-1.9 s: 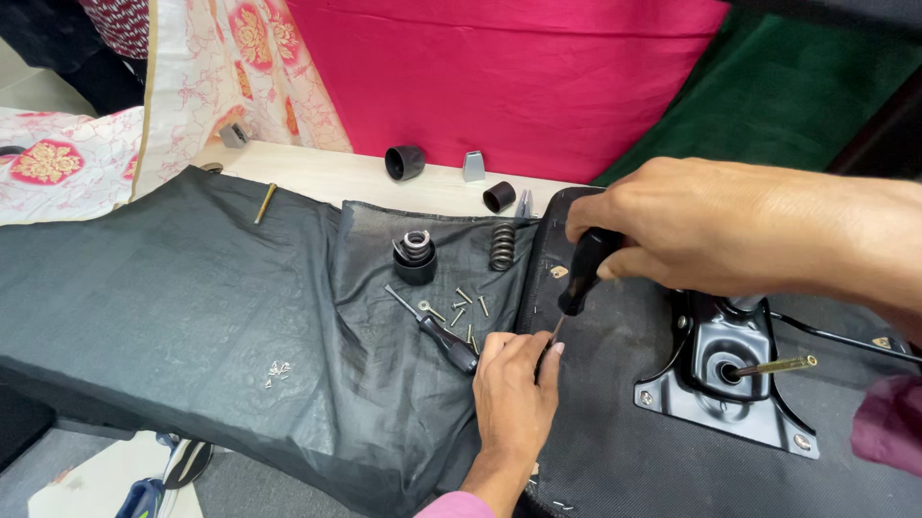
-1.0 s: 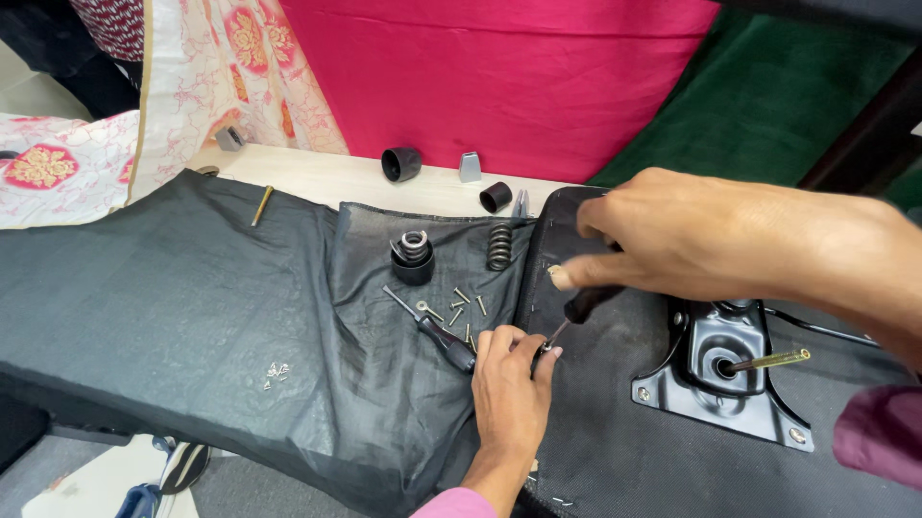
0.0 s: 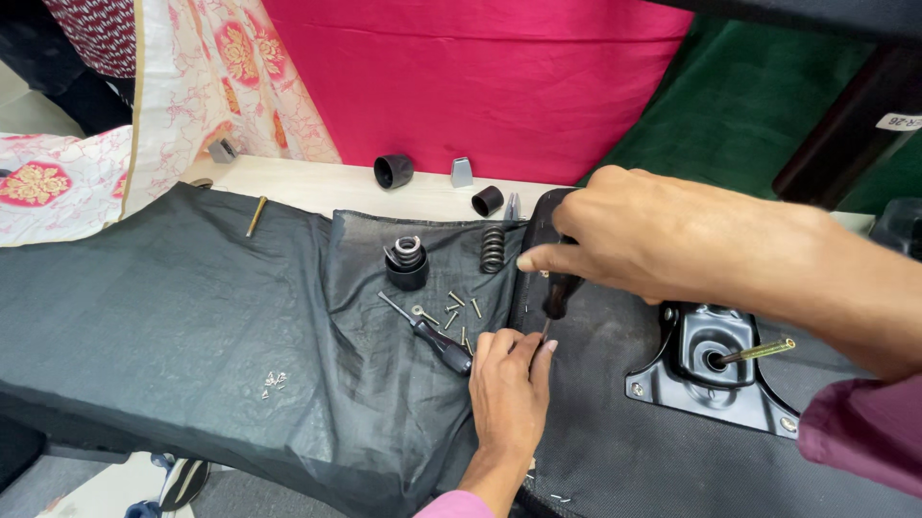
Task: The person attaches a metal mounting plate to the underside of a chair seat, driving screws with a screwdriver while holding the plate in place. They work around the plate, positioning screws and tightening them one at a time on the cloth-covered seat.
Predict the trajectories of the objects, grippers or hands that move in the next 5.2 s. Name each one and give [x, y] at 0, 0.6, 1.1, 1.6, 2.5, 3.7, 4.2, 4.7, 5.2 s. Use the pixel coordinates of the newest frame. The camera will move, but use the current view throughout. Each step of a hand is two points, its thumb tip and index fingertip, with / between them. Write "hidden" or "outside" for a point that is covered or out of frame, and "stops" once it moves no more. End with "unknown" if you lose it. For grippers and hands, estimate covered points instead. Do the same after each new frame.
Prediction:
black-handled screwdriver: [559, 292] [561, 286] [569, 303] [582, 291] [568, 301] [574, 299] [580, 304] [569, 292] [577, 301]
right hand: [573, 268]/[636, 253] [541, 307]/[535, 263] [551, 280]/[643, 278] [565, 325]/[584, 263] [572, 291]/[637, 273] [573, 267]/[658, 270] [586, 295]/[606, 255] [582, 297]/[603, 271] [571, 272]/[661, 278]

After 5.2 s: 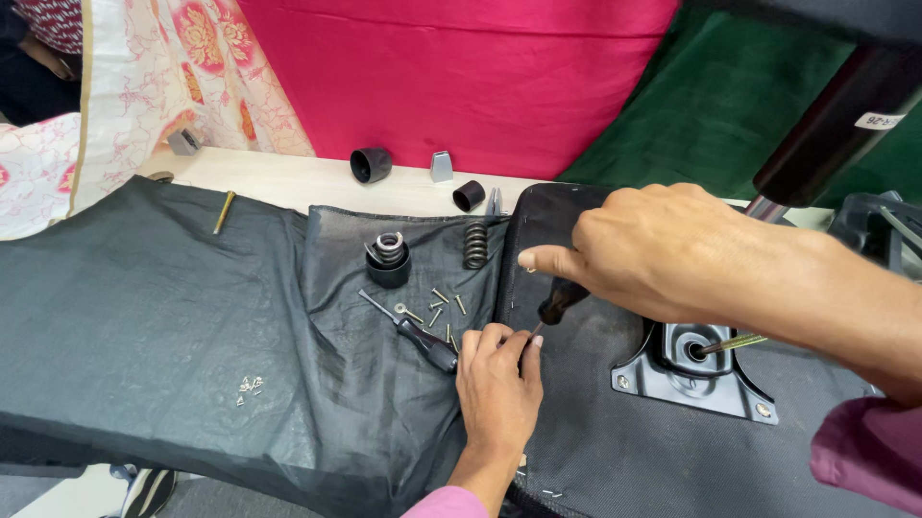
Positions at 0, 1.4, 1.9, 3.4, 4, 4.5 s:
left hand: [536, 339]/[526, 336] [534, 350]/[527, 344] [533, 348]/[522, 344] [550, 352]/[524, 341] [564, 334]/[537, 315] [581, 306]/[564, 295]
right hand: [554, 269]/[642, 273] [563, 314]/[620, 301] [564, 285]/[641, 292] [573, 287]/[651, 273] [544, 302]/[569, 276] [596, 291]/[632, 284]

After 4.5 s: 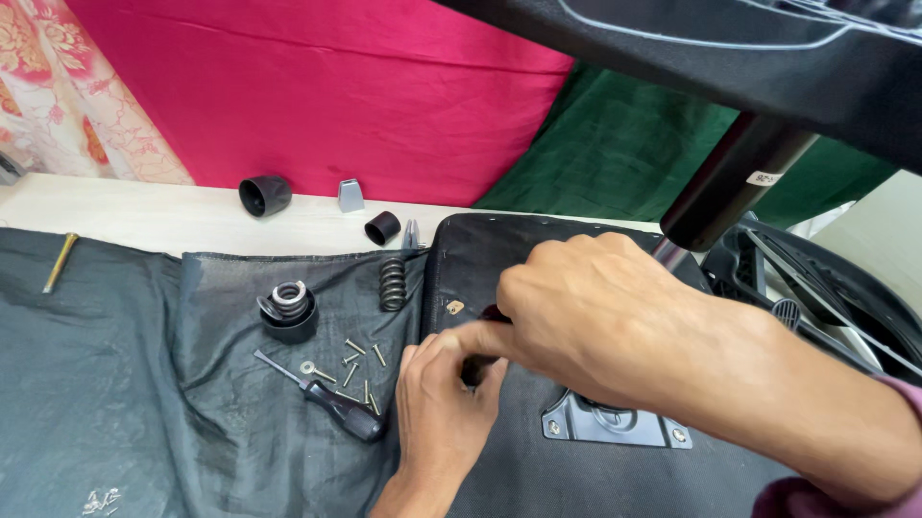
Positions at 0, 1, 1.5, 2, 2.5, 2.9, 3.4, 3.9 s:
black-handled screwdriver: [478, 360] [469, 343] [472, 350] [472, 344] [486, 314] [473, 321] [480, 337] [475, 324]
left hand: [501, 358]/[483, 349] [486, 359]/[476, 358] [482, 344]/[474, 348] [489, 353]/[478, 347] [526, 352]/[489, 344] [517, 358]/[481, 358] [525, 358]/[527, 331] [522, 356]/[502, 353]
right hand: [516, 350]/[551, 338] [493, 360]/[519, 350] [460, 377]/[479, 312] [476, 368]/[560, 345] [453, 361]/[471, 313] [483, 344]/[518, 313] [475, 313]/[546, 310] [475, 343]/[514, 318]

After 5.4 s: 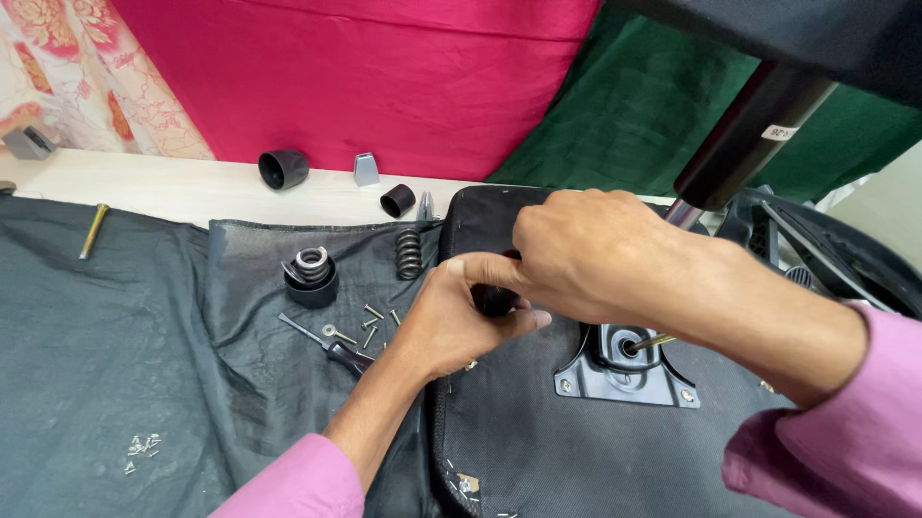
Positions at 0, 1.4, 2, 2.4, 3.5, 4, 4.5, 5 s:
black-handled screwdriver: [493, 295] [489, 288] [486, 299] [509, 312] [538, 323] [542, 318] [543, 278] [510, 194]
silver screw: [395, 317] [395, 317] [395, 317] [400, 306] [410, 284] [467, 252] stops
left hand: [546, 317]/[538, 300] [553, 323]/[546, 296] [354, 331]/[358, 318] [398, 321]/[390, 312] [397, 296]/[389, 295] [456, 273]/[453, 264] [468, 281]/[465, 266] [471, 283]/[466, 269]
right hand: [487, 274]/[571, 283] [491, 320]/[501, 267] [452, 311]/[498, 280] [478, 299]/[517, 296] [526, 318]/[553, 311] [537, 308]/[566, 314] [538, 273]/[566, 239] [510, 187]/[520, 142]

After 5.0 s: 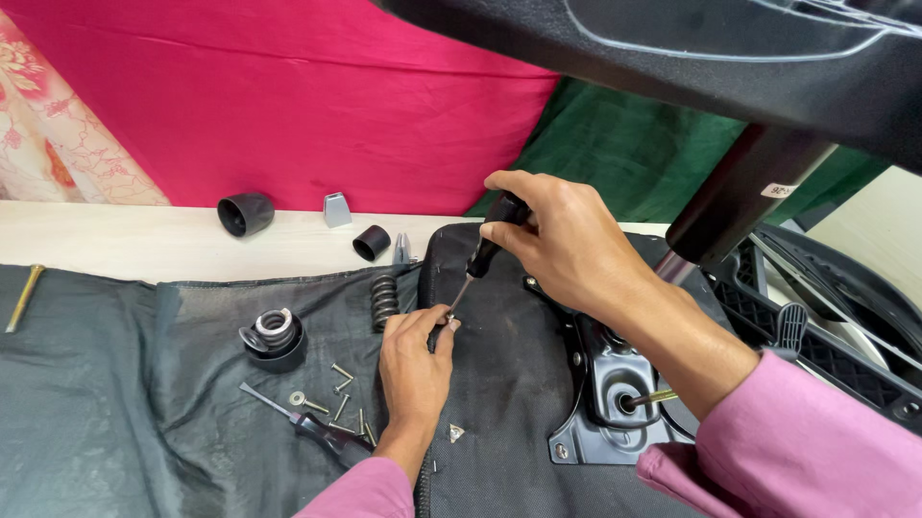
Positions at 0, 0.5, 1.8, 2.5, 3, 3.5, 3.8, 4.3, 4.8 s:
black-handled screwdriver: [490, 240] [479, 242] [464, 246] [474, 243] [471, 255] [461, 256] [474, 245] [480, 242] [468, 249]
left hand: [452, 327]/[446, 312] [456, 323]/[445, 310] [462, 311]/[451, 309] [460, 311]/[454, 307] [462, 313]/[454, 310] [457, 313]/[448, 299] [470, 323]/[445, 304] [469, 322]/[446, 309] [463, 320]/[450, 314]
right hand: [490, 234]/[497, 183] [469, 233]/[472, 188] [439, 216]/[509, 208] [459, 258]/[466, 213] [449, 236]/[511, 221] [451, 228]/[523, 236] [471, 256]/[476, 226] [485, 233]/[501, 216] [462, 206]/[528, 234]

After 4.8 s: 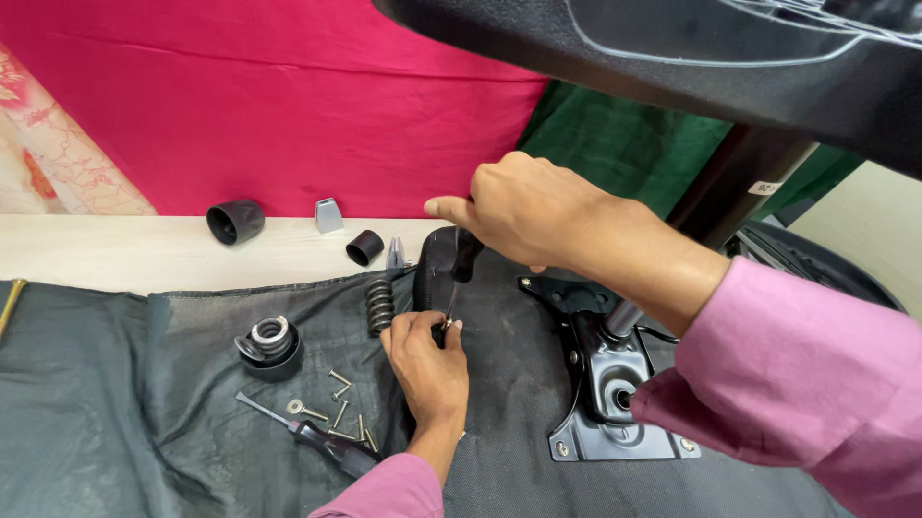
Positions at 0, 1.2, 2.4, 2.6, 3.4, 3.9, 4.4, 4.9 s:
right hand: [460, 211]/[525, 240] [458, 248]/[463, 190] [454, 239]/[527, 252] [442, 219]/[522, 240] [464, 244]/[534, 241] [460, 237]/[500, 230] [448, 237]/[508, 247] [476, 223]/[540, 235]

